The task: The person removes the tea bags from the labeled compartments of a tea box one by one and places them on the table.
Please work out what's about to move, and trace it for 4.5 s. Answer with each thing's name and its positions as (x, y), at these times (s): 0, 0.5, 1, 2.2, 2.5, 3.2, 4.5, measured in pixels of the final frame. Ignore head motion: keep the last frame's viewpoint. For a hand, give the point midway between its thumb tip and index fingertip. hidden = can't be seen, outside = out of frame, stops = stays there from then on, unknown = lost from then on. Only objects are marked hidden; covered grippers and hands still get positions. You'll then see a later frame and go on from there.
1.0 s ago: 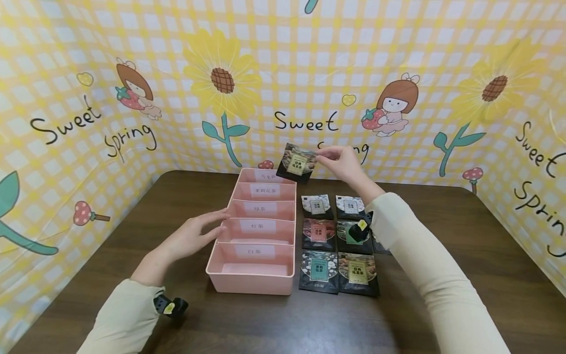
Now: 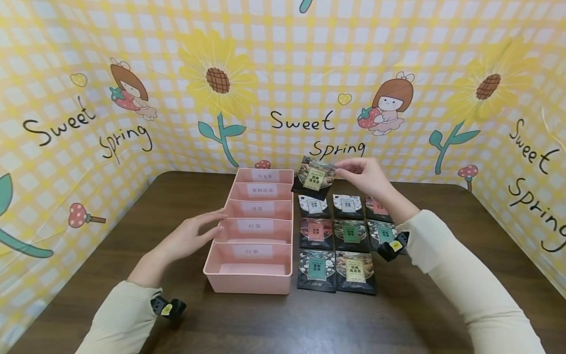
black tea bag with yellow label: (314, 177) (322, 191) (334, 201) (378, 229) (387, 236) (399, 258) (396, 275)
right hand: (324, 170) (332, 181) (346, 191) (388, 217) (398, 223) (405, 241) (394, 257)

